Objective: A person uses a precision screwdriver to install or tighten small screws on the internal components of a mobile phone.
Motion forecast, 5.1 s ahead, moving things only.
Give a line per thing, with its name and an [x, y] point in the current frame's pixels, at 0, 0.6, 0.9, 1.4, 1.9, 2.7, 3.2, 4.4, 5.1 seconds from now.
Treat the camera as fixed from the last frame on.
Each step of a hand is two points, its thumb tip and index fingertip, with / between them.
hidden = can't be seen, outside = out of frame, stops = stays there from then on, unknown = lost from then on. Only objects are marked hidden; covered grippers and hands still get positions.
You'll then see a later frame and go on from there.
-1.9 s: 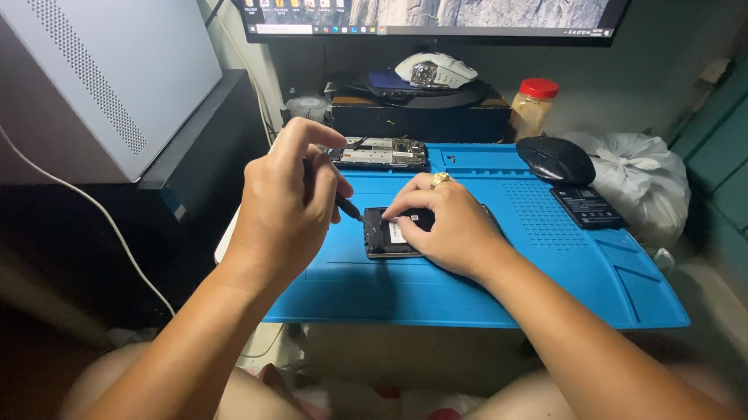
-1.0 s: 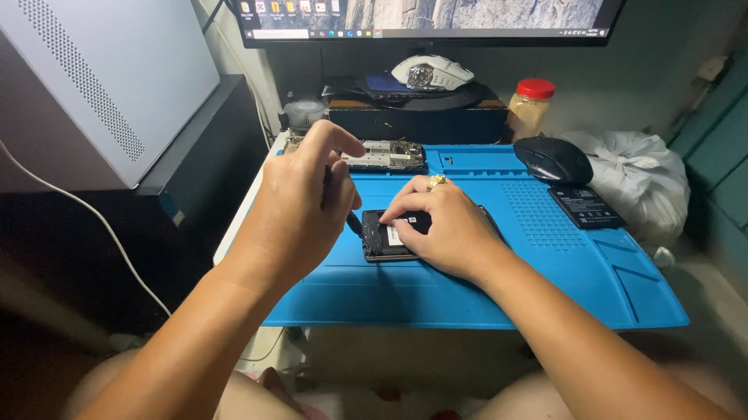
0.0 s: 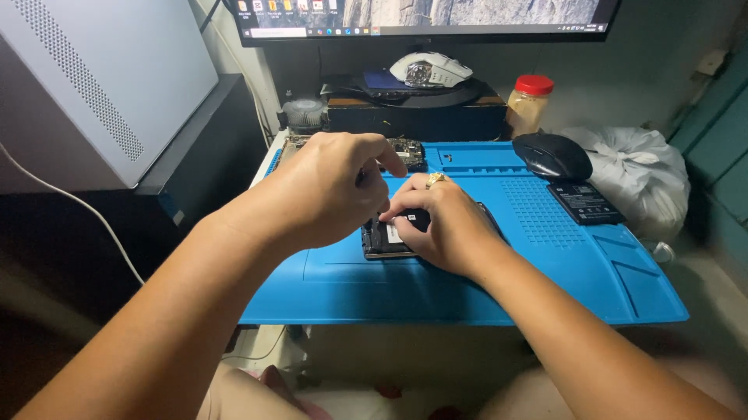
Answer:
black precision screwdriver: [366, 192] [363, 187] [363, 187] [368, 206] [368, 208] [363, 187] [369, 208] [361, 193] [360, 191]

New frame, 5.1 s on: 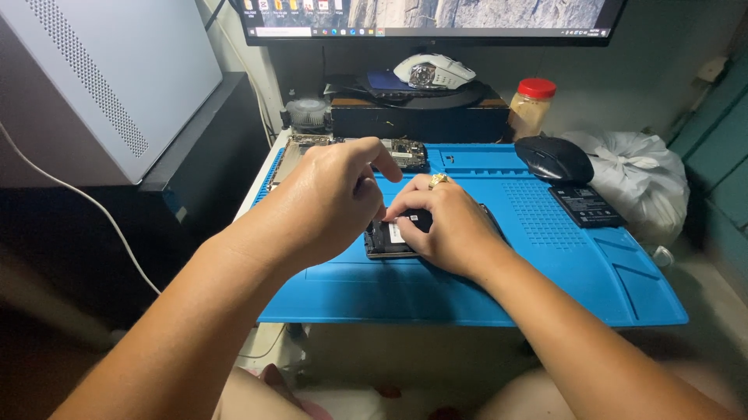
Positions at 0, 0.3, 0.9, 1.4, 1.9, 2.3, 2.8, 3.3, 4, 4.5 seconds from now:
black precision screwdriver: [365, 190] [365, 191] [363, 189] [364, 188] [363, 187] [363, 188] [363, 189] [364, 189] [352, 193] [301, 186]
left hand: [360, 177]/[395, 178] [360, 178]/[394, 177] [359, 180]/[394, 177] [365, 177]/[397, 175] [362, 178]/[397, 177] [362, 176]/[396, 177] [359, 181]/[393, 177] [363, 178]/[398, 176] [350, 187]/[385, 178] [280, 173]/[294, 154]
right hand: [396, 221]/[387, 227] [396, 220]/[388, 226] [396, 221]/[388, 227] [396, 221]/[387, 225] [396, 220]/[388, 225] [397, 220]/[388, 226] [396, 220]/[387, 225] [399, 220]/[388, 226] [398, 218]/[386, 225] [372, 250]/[375, 211]

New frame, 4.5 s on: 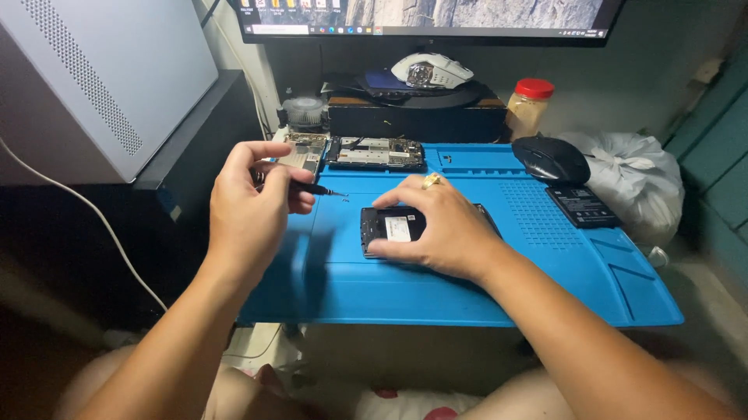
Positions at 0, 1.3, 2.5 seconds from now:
black precision screwdriver: [298, 186] [296, 186] [329, 194]
left hand: [276, 172]/[291, 153] [268, 175]/[278, 157] [318, 176]/[326, 165]
right hand: [369, 251]/[372, 211] [389, 220]/[382, 212] [382, 222]/[386, 219]

